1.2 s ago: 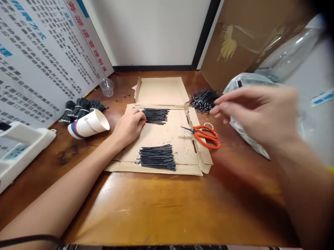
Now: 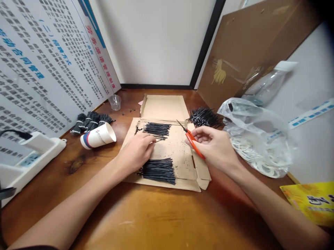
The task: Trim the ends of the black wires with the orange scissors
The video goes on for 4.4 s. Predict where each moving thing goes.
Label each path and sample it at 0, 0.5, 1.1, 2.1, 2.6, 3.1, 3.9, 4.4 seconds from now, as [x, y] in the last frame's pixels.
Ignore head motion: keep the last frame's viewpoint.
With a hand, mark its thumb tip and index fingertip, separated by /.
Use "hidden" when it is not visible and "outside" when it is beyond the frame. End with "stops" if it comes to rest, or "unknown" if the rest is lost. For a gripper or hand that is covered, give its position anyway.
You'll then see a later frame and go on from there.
orange-handled scissors: [192, 140] [184, 143] [186, 148] [181, 154] [181, 152] [186, 150] [183, 158] [183, 158]
short black wire: [156, 141] [156, 142] [156, 146] [159, 147] [160, 138] hidden hidden hidden
short black wire: hidden hidden hidden hidden hidden [167, 163] [163, 142] [161, 142]
left hand: [152, 143]/[157, 144] [151, 144]/[152, 148] [152, 149]/[159, 149] [159, 147]/[161, 152] [157, 138]/[160, 139] [168, 161]/[169, 164] [162, 146]/[166, 144] [162, 145]/[164, 147]
right hand: [185, 140]/[189, 138] [175, 143]/[182, 144] [176, 148]/[182, 150] [173, 154]/[175, 155] [172, 150]/[176, 153] [174, 148]/[179, 150] [178, 157]/[181, 160] [180, 157]/[188, 165]

